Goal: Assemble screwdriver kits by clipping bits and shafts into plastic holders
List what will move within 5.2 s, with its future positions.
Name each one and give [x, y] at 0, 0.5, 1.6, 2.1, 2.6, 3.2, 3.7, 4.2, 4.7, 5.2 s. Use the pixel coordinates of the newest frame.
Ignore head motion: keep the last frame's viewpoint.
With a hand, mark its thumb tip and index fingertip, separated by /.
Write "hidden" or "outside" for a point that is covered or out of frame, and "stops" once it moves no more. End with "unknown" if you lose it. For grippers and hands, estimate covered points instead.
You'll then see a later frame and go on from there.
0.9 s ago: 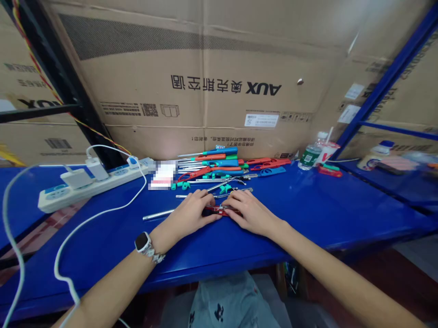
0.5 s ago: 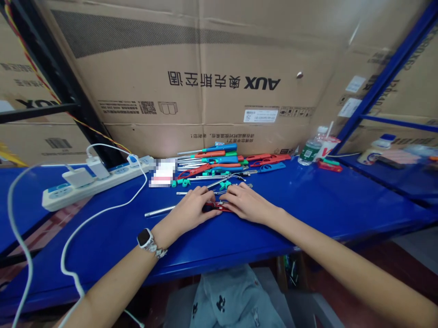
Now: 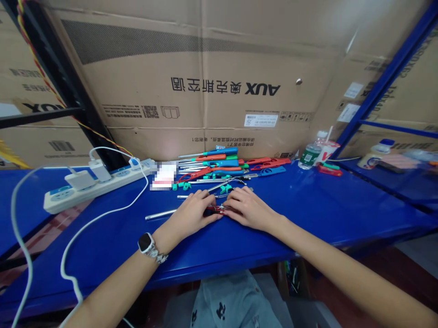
left hand: [222, 214]/[216, 209] [222, 214]/[215, 209] [223, 208]/[220, 205] [223, 209]/[221, 205] [222, 219]/[221, 206] [220, 216]/[220, 208] [219, 215]/[221, 214] [220, 212]/[222, 214] [223, 210]/[225, 208] [218, 214]/[221, 198]
right hand: [225, 211]/[224, 209] [226, 216]/[220, 208] [227, 212]/[223, 208] [229, 204]/[225, 199] [229, 206]/[226, 203] [231, 211]/[222, 206] [229, 212]/[223, 205] [229, 213]/[223, 201] [231, 211]/[225, 195] [237, 210]/[229, 200]

